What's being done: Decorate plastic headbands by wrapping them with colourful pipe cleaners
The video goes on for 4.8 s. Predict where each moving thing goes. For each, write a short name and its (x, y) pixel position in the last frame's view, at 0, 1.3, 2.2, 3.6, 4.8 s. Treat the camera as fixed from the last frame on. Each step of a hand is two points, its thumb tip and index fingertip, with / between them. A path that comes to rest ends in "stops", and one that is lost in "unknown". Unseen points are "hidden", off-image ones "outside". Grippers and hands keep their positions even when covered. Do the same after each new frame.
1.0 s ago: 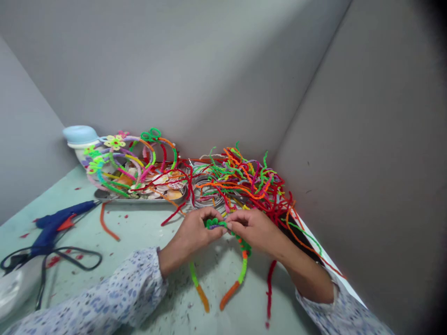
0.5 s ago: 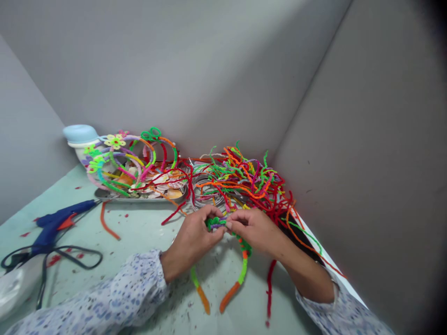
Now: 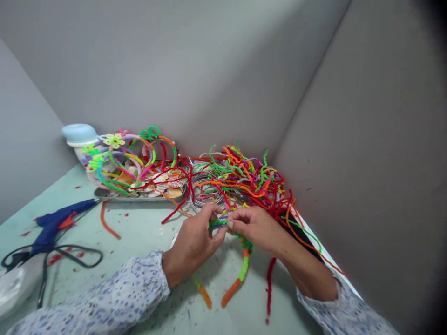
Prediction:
multicoloured headband with green pipe-cleaner ruffle: (221, 223) (224, 220) (229, 214) (239, 207) (247, 230)
left hand: (222, 228)/(220, 213) (226, 226)/(224, 222) (229, 224)/(230, 221) (225, 213)/(224, 210) (231, 222)/(232, 226)
right hand: (231, 223)/(228, 230) (232, 224)/(226, 218) (235, 217)/(232, 219) (233, 214)/(228, 201) (226, 212)/(224, 217)

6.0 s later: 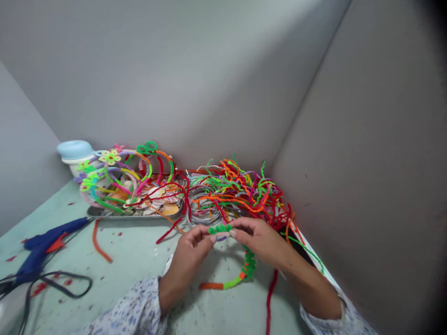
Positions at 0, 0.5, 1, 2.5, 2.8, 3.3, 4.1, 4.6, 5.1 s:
multicoloured headband with green pipe-cleaner ruffle: (235, 234) (232, 233) (233, 228) (228, 218) (229, 220) (241, 242) (260, 271) (229, 209) (223, 207)
left hand: (218, 235)/(215, 236) (218, 236)/(219, 228) (208, 231)/(208, 233) (197, 231)/(193, 231) (198, 232)/(194, 231) (206, 244)/(203, 244) (217, 255)/(225, 247) (209, 236)/(218, 232) (204, 226)/(204, 223)
right hand: (232, 232)/(224, 228) (230, 233)/(224, 231) (278, 200)/(273, 198) (253, 263)/(243, 258) (248, 260)/(237, 255) (234, 244)/(225, 228) (228, 259)/(225, 252) (242, 226)/(247, 229) (240, 226)/(245, 229)

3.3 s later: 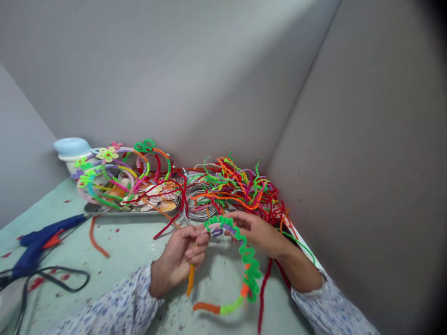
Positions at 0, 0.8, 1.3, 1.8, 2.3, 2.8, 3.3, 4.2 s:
multicoloured headband with green pipe-cleaner ruffle: (236, 233) (253, 258) (225, 203) (219, 202) (217, 206) (214, 216) (215, 216) (214, 223)
left hand: (203, 236)/(200, 235) (213, 244)/(221, 237) (206, 228)/(214, 224) (201, 218)/(201, 216) (202, 214)/(203, 210) (209, 221)/(209, 216) (209, 221)/(209, 217) (209, 226)/(214, 225)
right hand: (229, 234)/(221, 221) (223, 247)/(221, 241) (238, 219)/(242, 222) (235, 219)/(240, 222) (231, 225)/(238, 225) (227, 233)/(232, 231) (227, 233)/(230, 231) (225, 241)/(228, 238)

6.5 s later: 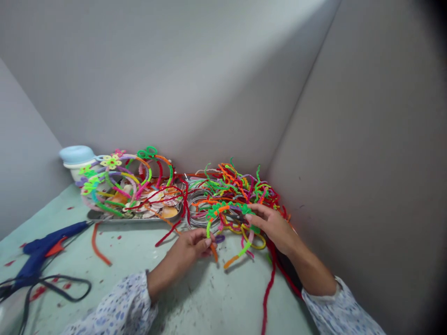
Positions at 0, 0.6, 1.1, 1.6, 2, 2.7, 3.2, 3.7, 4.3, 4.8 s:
multicoloured headband with green pipe-cleaner ruffle: (230, 207) (235, 215) (229, 222) (230, 217) (227, 214) (223, 217) (218, 228) (221, 232) stops
left hand: (220, 240)/(217, 244) (221, 243)/(221, 239) (214, 233)/(216, 231) (211, 235)/(213, 221) (207, 232)/(207, 220) (206, 232)/(209, 221) (214, 233)/(213, 233) (221, 239)/(215, 241) (219, 240)/(216, 243) (220, 238)/(219, 239)
right hand: (247, 216)/(244, 208) (246, 219)/(243, 216) (238, 226)/(236, 223) (243, 219)/(238, 217) (245, 219)/(239, 223) (240, 229)/(236, 227) (234, 238)/(228, 231) (232, 232)/(229, 233) stops

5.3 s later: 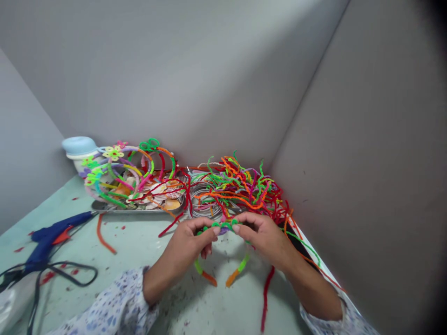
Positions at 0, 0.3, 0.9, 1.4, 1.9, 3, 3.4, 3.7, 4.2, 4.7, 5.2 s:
multicoloured headband with green pipe-cleaner ruffle: (223, 225) (225, 226) (225, 224) (224, 224) (221, 219) (235, 199) (230, 193) (230, 204) (225, 200) stops
left hand: (222, 229)/(220, 236) (222, 229)/(221, 239) (217, 226)/(214, 237) (219, 228)/(217, 235) (209, 214)/(214, 225) (217, 229)/(219, 225) (224, 236)/(227, 230) (230, 253)/(239, 249) (225, 250)/(233, 237) (199, 205)/(206, 204) (204, 208)/(207, 205)
right hand: (234, 227)/(229, 227) (236, 222)/(228, 225) (236, 227)/(230, 225) (235, 229)/(229, 223) (234, 233)/(229, 228) (249, 212)/(248, 211) (253, 208)/(255, 202) (238, 243)/(232, 229) (231, 235)/(229, 233) (243, 236)/(237, 232) (244, 233)/(237, 229)

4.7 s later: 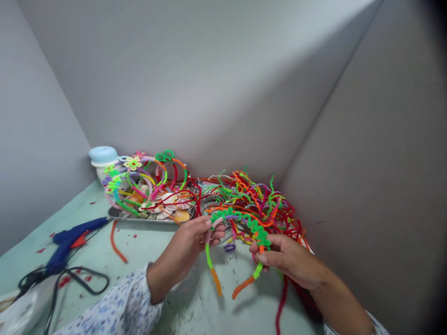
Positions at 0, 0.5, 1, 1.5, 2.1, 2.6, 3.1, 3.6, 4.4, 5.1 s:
multicoloured headband with green pipe-cleaner ruffle: (238, 216) (238, 218) (242, 218) (239, 220) (239, 214) (242, 214) (238, 240) (229, 230) (240, 212) (238, 209)
left hand: (215, 222)/(221, 221) (220, 225)/(222, 222) (217, 223)/(213, 214) (218, 227)/(215, 219) (218, 228)/(214, 218) (222, 229)/(218, 223) (225, 231)/(230, 229) (235, 250)/(236, 239) (219, 225)/(227, 219) (223, 252)/(222, 240)
right hand: (258, 258)/(251, 252) (258, 255)/(251, 249) (258, 256)/(251, 251) (257, 256)/(248, 250) (258, 251)/(251, 245) (260, 250)/(252, 243) (250, 276)/(247, 276) (265, 247)/(261, 235) (264, 240)/(260, 238) (258, 239)/(255, 239)

